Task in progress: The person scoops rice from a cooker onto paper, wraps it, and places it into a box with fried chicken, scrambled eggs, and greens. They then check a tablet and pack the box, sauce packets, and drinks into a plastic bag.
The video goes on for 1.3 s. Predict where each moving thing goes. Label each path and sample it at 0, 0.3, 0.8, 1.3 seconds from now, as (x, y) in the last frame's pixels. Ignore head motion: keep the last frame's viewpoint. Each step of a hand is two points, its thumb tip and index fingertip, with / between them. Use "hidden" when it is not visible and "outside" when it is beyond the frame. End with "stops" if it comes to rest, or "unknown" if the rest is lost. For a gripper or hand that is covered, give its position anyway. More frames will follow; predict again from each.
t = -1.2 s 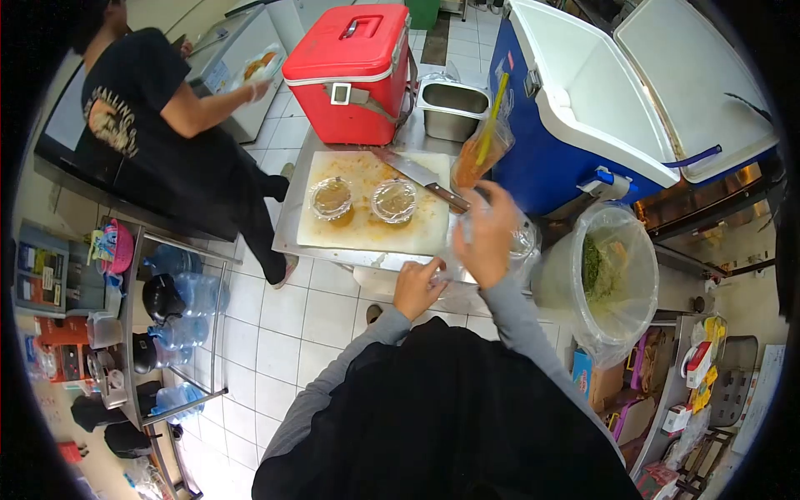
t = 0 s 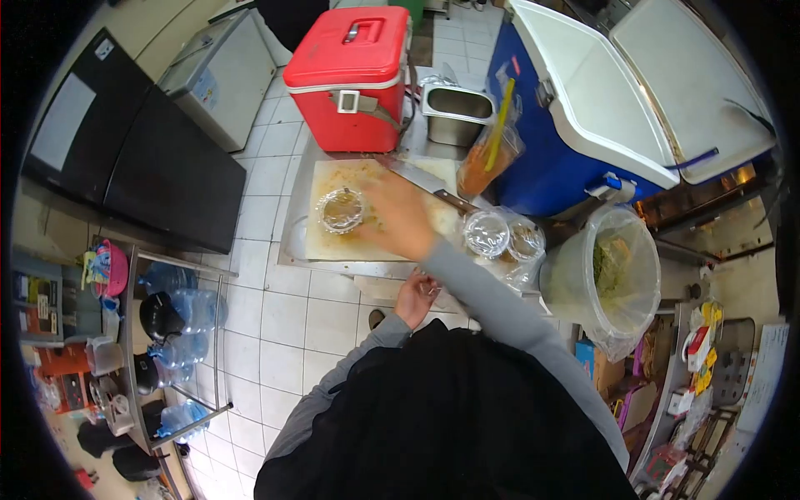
clear lidded drink cup: (340, 210) (345, 214) (504, 262) (502, 268)
left hand: (422, 272)/(428, 265) (434, 282)/(437, 271) (472, 271)/(476, 248) (469, 238)/(466, 208)
right hand: (376, 227)/(376, 191) (346, 236)/(348, 189) (491, 278)/(521, 241) (494, 290)/(517, 252)

